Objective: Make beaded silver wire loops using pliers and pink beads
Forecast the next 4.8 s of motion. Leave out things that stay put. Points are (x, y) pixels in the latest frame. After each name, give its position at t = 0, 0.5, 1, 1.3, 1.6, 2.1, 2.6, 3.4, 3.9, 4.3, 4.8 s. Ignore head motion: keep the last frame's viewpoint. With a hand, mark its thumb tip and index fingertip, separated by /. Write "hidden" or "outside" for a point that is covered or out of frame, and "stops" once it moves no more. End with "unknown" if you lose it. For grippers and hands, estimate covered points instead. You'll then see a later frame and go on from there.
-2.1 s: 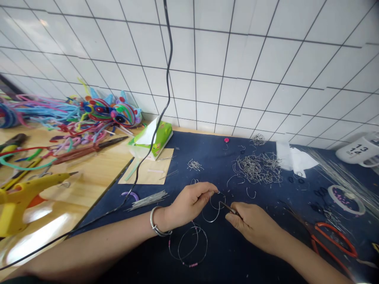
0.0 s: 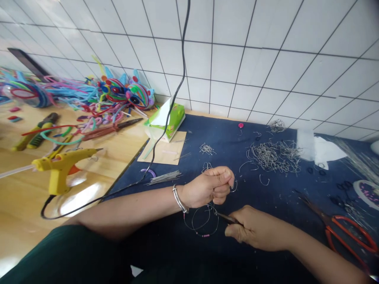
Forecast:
yellow-handled pliers: (232, 221) (241, 202) (263, 187) (280, 191) stops
plain silver wire loop: (220, 200) (229, 184) (235, 179) (237, 181) (236, 181) (239, 187) (239, 192) (237, 194) (236, 194) (237, 196) (239, 192)
left hand: (231, 174)/(231, 184) (227, 165)/(228, 173) (226, 166)/(228, 170) (229, 172)/(231, 177) (230, 171)/(232, 175) (233, 180)/(235, 184) (236, 186)/(236, 190) (235, 186)/(239, 187) (236, 186)/(241, 188) (237, 188)/(239, 193) (237, 189)/(240, 192)
right hand: (226, 234)/(240, 241) (237, 209)/(251, 218) (256, 199)/(268, 188) (253, 188)/(247, 194) (253, 180)/(245, 183) (250, 184)/(245, 184) (249, 185)/(243, 184) (247, 188)/(243, 189) (246, 188)/(242, 189) (246, 191)/(240, 189) (246, 189)/(239, 189)

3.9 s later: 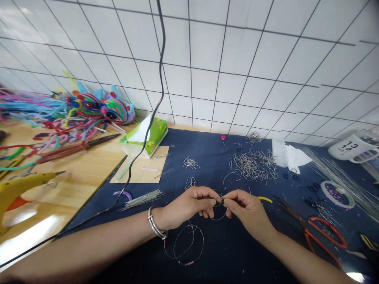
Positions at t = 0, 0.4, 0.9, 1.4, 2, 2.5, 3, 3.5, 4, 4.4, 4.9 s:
left hand: (217, 201)/(222, 202) (218, 202)/(221, 207) (217, 203)/(221, 206) (215, 204)/(219, 206) (213, 203)/(216, 208) (214, 199)/(219, 203) (216, 203)/(220, 206) (215, 205)/(217, 210) stops
right hand: (227, 201)/(224, 202) (228, 204)/(223, 203) (227, 201)/(221, 202) (227, 203)/(225, 206) (226, 207)/(225, 209) (225, 202)/(223, 203) (225, 202)/(222, 203) (225, 201)/(223, 203) (225, 202)/(223, 206) (226, 206)/(221, 204) (225, 209)/(223, 212)

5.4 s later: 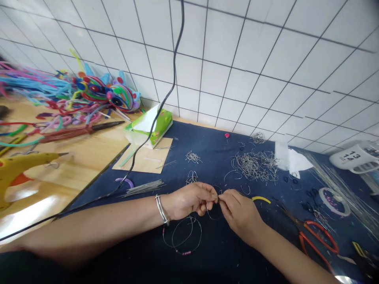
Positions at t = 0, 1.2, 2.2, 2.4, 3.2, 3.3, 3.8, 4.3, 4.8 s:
right hand: (224, 203)/(219, 204) (225, 202)/(221, 202) (226, 199)/(223, 200) (225, 199)/(224, 202) (224, 201)/(223, 202) (225, 200)/(225, 202) (229, 203)/(226, 207) stops

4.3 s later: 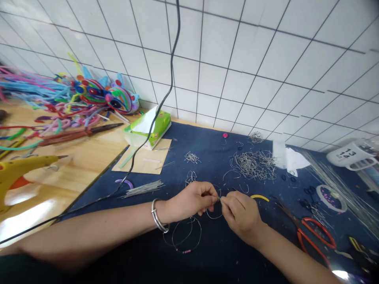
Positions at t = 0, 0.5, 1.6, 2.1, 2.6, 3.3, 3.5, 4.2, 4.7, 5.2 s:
yellow-handled pliers: (256, 197) (256, 197) (256, 197) (249, 202) (254, 208) (239, 197) (239, 199) (237, 201) stops
plain silver wire loop: (214, 207) (214, 206) (211, 207) (212, 193) (215, 199) (215, 199) (216, 200) (218, 206) (217, 209) (218, 212)
left hand: (217, 200)/(218, 202) (217, 197)/(217, 199) (216, 200)/(217, 202) (213, 185)/(213, 189) (215, 190)/(215, 193) (215, 187)/(216, 192) (216, 189)/(215, 194) (217, 195)/(217, 200) (218, 197)/(217, 202) (218, 198)/(218, 203)
right hand: (226, 203)/(223, 207) (224, 202)/(223, 206) (222, 204)/(219, 203) (250, 220)/(250, 193) (257, 213)/(252, 203) (235, 204)/(237, 189) (234, 205)/(237, 190) (233, 206)/(235, 193) stops

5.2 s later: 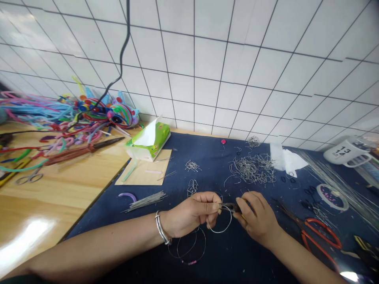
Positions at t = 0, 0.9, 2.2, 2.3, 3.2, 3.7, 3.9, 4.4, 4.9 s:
plain silver wire loop: (220, 219) (221, 216) (222, 212) (223, 212) (223, 215) (224, 216) (221, 210) stops
left hand: (219, 205)/(219, 210) (219, 206)/(219, 211) (218, 202)/(220, 208) (219, 203)/(221, 208) (220, 206)/(218, 215) (220, 208)/(218, 215) (215, 203)/(216, 208) (214, 199)/(216, 203) (217, 202)/(222, 202)
right hand: (236, 213)/(236, 201) (236, 214)/(235, 204) (233, 217)/(231, 206) (233, 217)/(231, 206) (235, 214)/(231, 209) (234, 215)/(232, 210) (236, 212)/(234, 203) (237, 210)/(236, 200) (238, 211)/(237, 200)

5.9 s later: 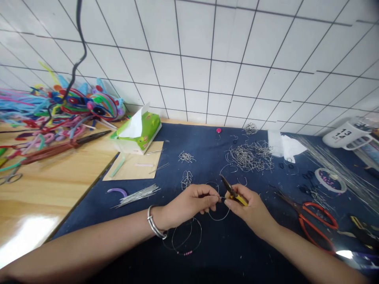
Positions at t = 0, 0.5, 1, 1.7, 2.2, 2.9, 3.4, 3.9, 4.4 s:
yellow-handled pliers: (235, 195) (237, 196) (240, 196) (238, 194) (239, 195) (238, 198) (238, 196) (241, 203) (237, 203)
plain silver wire loop: (219, 208) (219, 208) (221, 209) (221, 205) (223, 207) (224, 209) (224, 210) (225, 214) (221, 213)
left hand: (218, 198)/(222, 202) (217, 198)/(217, 202) (217, 203)/(219, 206) (219, 198)/(222, 203) (221, 204)/(221, 209) (221, 202)/(222, 208) (222, 202)/(223, 207) (223, 208)/(224, 213) (221, 205)/(224, 208)
right hand: (228, 201)/(229, 199) (230, 204)/(230, 200) (232, 202)/(233, 198) (229, 201)/(232, 197) (230, 202)/(232, 199) (231, 205)/(232, 200) (231, 207)/(231, 200) (233, 210)/(233, 205) (230, 209)/(230, 205)

